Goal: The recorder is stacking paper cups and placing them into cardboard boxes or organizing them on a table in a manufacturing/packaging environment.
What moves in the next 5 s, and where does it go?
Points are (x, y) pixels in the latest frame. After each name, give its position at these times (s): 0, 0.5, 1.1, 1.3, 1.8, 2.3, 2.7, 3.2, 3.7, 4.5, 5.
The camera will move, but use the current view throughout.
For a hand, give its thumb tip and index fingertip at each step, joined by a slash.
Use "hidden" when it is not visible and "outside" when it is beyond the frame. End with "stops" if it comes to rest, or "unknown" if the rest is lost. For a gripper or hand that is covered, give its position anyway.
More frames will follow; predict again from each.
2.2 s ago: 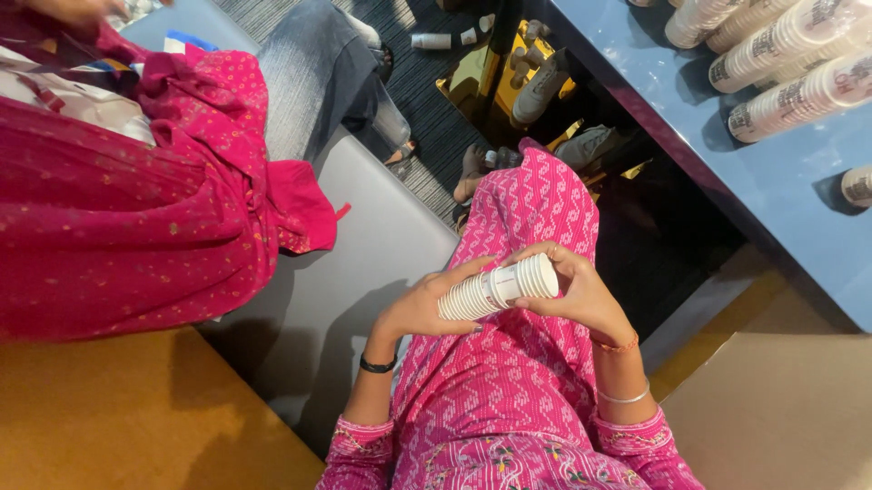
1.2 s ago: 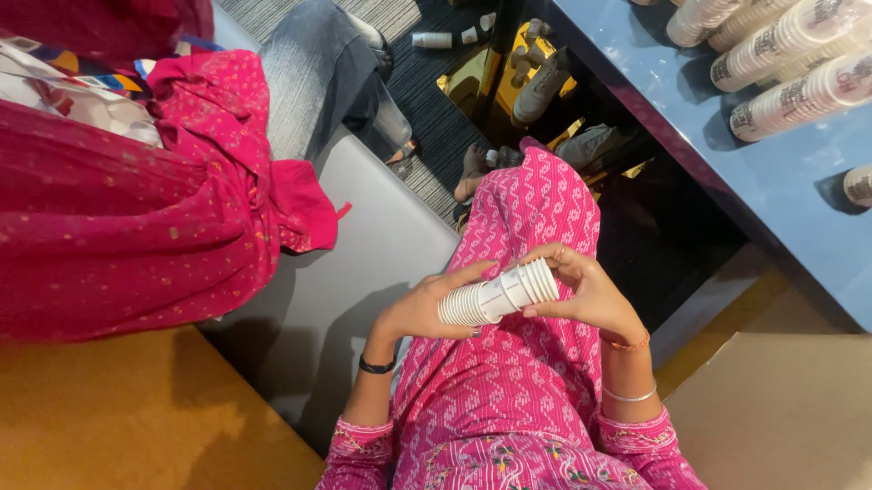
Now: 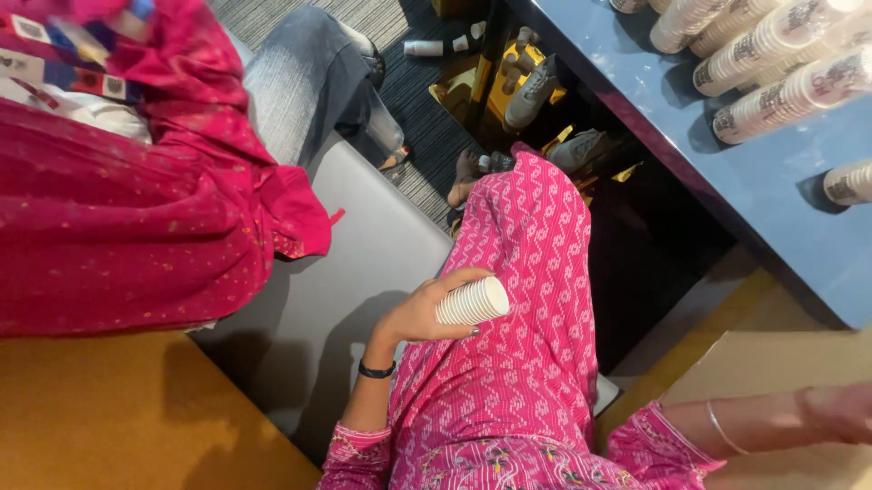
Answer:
tall stack of white paper cups: (471, 302) (472, 303) (478, 325) (477, 322) (494, 284) (519, 294) (479, 287) (466, 280) (466, 288) (476, 295) (487, 297)
left hand: (471, 335)/(489, 276) (475, 339)/(490, 279) (491, 344)/(511, 302) (489, 350)/(511, 302) (442, 277)/(436, 248) (472, 303)/(471, 274) (454, 270)/(438, 233) (441, 269)/(428, 235) (434, 272)/(411, 237) (453, 278)/(430, 243) (457, 281)/(431, 238)
right hand: (778, 405)/(786, 384) (808, 408)/(804, 407) (481, 310)/(454, 293) (488, 316)/(465, 292) (518, 293)/(480, 252) (547, 270)/(510, 269) (488, 331)/(474, 273) (479, 324)/(456, 270) (479, 321)/(457, 271) (492, 332)/(465, 279) (506, 333)/(478, 269)

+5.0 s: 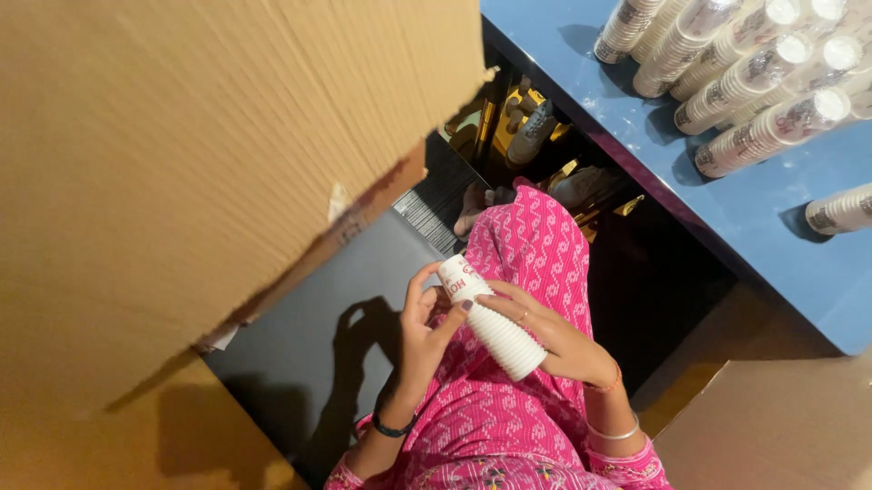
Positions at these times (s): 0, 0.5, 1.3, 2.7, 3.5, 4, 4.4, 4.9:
tall stack of white paper cups: (492, 317) (516, 328) (539, 305) (537, 286) (510, 295) (487, 276) (467, 276) (482, 284)
left hand: (466, 303)/(444, 265) (481, 340)/(451, 271) (503, 339)/(511, 272) (560, 321)/(552, 229) (536, 268)/(524, 217) (484, 229)/(493, 207) (445, 225)/(456, 206) (468, 239)/(479, 211)
right hand: (508, 350)/(484, 291) (546, 375)/(510, 333) (569, 313)/(541, 283) (555, 259)/(566, 237) (556, 275)/(555, 254) (489, 323)/(531, 208) (483, 377)/(478, 233) (484, 386)/(507, 212)

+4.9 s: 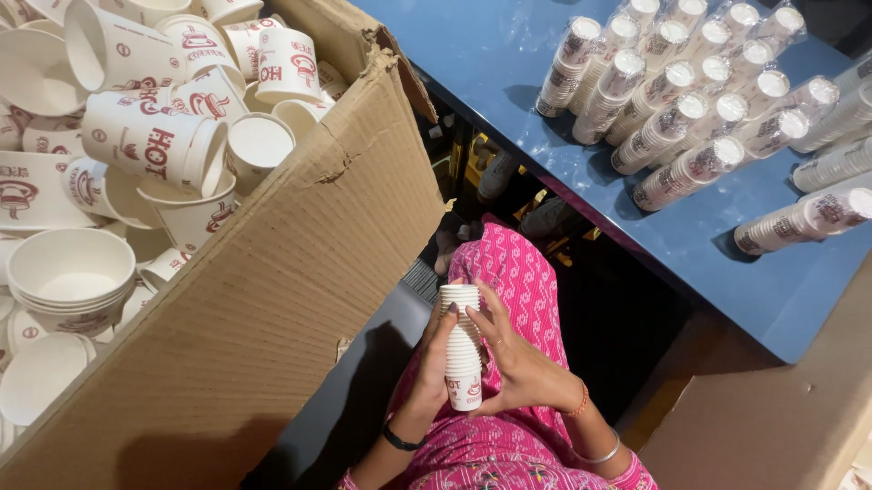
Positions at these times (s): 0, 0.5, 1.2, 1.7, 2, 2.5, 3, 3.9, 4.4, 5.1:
tall stack of white paper cups: (462, 346) (462, 346) (486, 317) (473, 333) (466, 347) (473, 341) (470, 335) (464, 331) (463, 327) (454, 341)
left hand: (450, 308)/(459, 280) (451, 311)/(457, 282) (492, 341)/(487, 308) (481, 326)/(459, 278) (469, 321)/(449, 271) (484, 333)/(455, 281) (472, 325)/(461, 285) (476, 326)/(459, 281) (478, 329)/(455, 281) (455, 319)/(467, 302)
right hand: (469, 422)/(469, 303) (472, 415)/(470, 307) (486, 378)/(509, 288) (481, 401)/(487, 303) (474, 413)/(468, 319) (479, 420)/(478, 312) (479, 412)/(480, 307) (480, 379)/(505, 266) (487, 324)/(504, 263) (488, 325)/(489, 273)

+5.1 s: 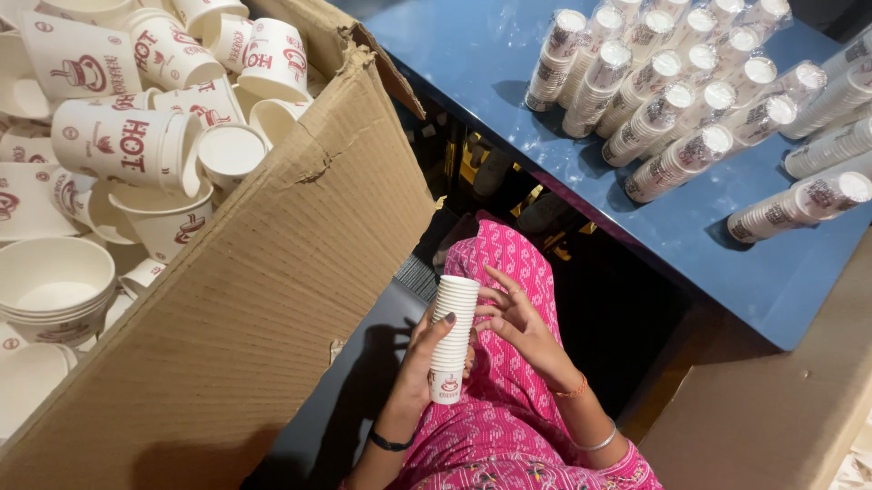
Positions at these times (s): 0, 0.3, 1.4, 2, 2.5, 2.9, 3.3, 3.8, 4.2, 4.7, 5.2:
tall stack of white paper cups: (451, 339) (449, 334) (544, 293) (563, 268) (547, 278) (534, 294) (497, 299) (490, 299) (477, 309) (477, 314) (469, 316)
clear plastic sleeve: hidden hidden (487, 40) (473, 25) (479, 238) (468, 298) (466, 315) (481, 312) (477, 317) (475, 319) (470, 321)
left hand: (451, 317)/(464, 300) (449, 315)/(445, 282) (491, 172)/(496, 148) (465, 76)/(462, 56) (469, 269)/(477, 238) (474, 305)/(483, 271) (476, 317)/(478, 271) (469, 312)/(476, 279) (459, 301)/(464, 280) (461, 304)/(460, 287) (467, 309)/(469, 301)
right hand: (485, 322)/(486, 270) (478, 329)/(486, 268) (550, 300)/(542, 272) (581, 273)/(555, 262) (558, 293)/(555, 251) (522, 299)/(552, 263) (487, 321)/(507, 259) (502, 301)/(503, 283) (506, 299)/(517, 273) (504, 317)/(480, 307) (508, 315)/(495, 296)

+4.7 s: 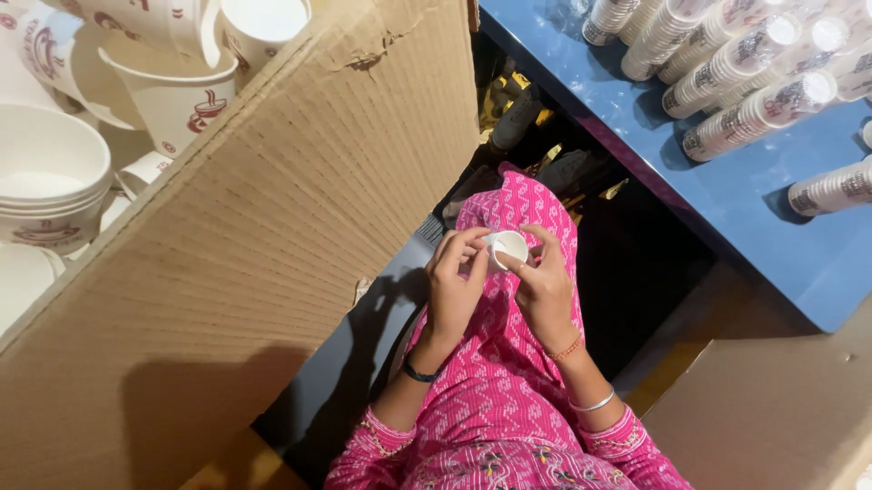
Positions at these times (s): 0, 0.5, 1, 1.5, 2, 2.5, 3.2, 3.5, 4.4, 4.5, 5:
tall stack of white paper cups: (505, 252) (497, 254) (496, 278) (486, 302) (478, 332) (466, 295) (714, 203) (767, 178) (779, 134) stops
clear plastic sleeve: (504, 256) (498, 258) (496, 272) (489, 291) (477, 331) (466, 295) (714, 203) (767, 178) (779, 134) stops
left hand: (482, 247)/(483, 228) (488, 252)/(492, 243) (469, 267)/(456, 225) (510, 308)/(475, 239) (496, 300)/(487, 284) (434, 247)/(458, 255) (459, 263)/(478, 256) (481, 260)/(499, 267) (602, 235)/(616, 226) (589, 271)/(604, 262) (509, 372)/(517, 358)
right hand: (524, 265)/(502, 252) (528, 264)/(518, 241) (520, 268)/(518, 259) (546, 262)/(554, 250) (523, 279)/(521, 258) (510, 269)/(494, 238) (656, 207)/(724, 205) (711, 196)/(782, 194) (732, 188)/(731, 178) (737, 194)/(736, 190) (705, 81)/(723, 71)

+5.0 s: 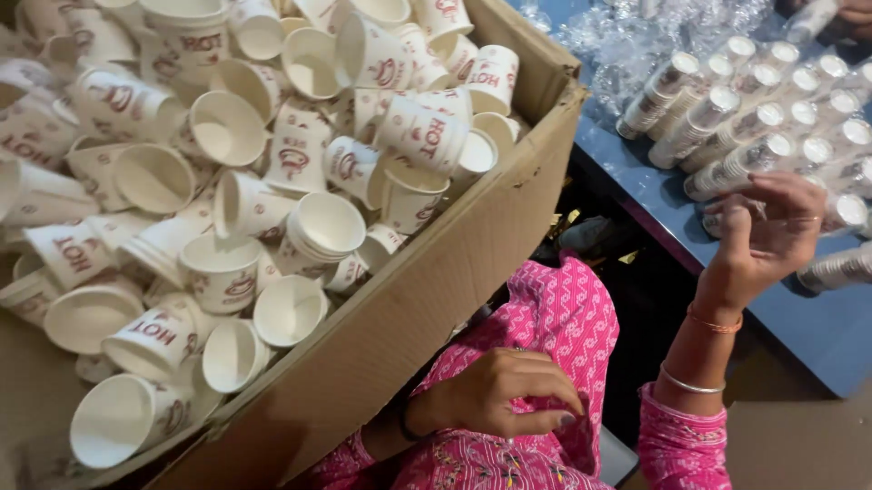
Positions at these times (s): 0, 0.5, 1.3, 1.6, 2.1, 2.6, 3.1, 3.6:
short stack of printed paper cups: (323, 231) (323, 231) (597, 302) (570, 347) (572, 347) (548, 352) (567, 369) (563, 396)
left hand: (564, 423)/(572, 411) (552, 428)/(557, 412) (566, 364)/(542, 294) (575, 370)/(579, 320) (543, 369)/(558, 318) (540, 375)/(547, 330) (544, 390)/(562, 353) (550, 415)/(582, 389)
right hand: (748, 193)/(764, 189) (421, 230)/(407, 160) (613, 328)/(607, 313) (580, 363)/(585, 354) (594, 363)/(599, 357) (572, 369)/(568, 359) (584, 393)/(596, 384) (572, 446)/(586, 413)

